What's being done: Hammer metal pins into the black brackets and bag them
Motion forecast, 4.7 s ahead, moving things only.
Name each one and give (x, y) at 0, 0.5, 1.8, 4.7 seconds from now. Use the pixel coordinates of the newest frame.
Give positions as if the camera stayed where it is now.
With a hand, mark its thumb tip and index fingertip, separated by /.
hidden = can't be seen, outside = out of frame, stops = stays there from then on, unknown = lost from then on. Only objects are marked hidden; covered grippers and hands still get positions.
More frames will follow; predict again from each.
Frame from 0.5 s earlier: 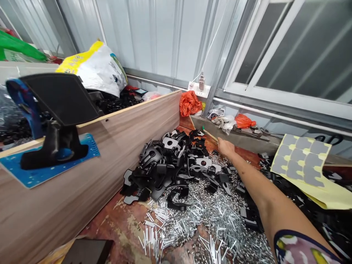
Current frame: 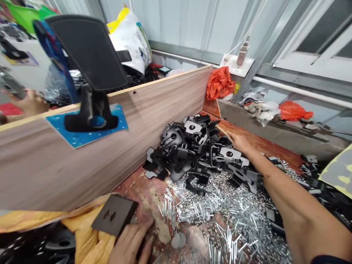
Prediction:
thin wooden stick: (224, 133) (220, 139) hidden hidden
left hand: (150, 239)/(151, 221) (151, 237)/(146, 213) (159, 263)/(158, 226) outside/(176, 247)
right hand: (226, 137)/(224, 132) (229, 151)/(225, 144) (261, 225)/(247, 216) (279, 215)/(271, 198)

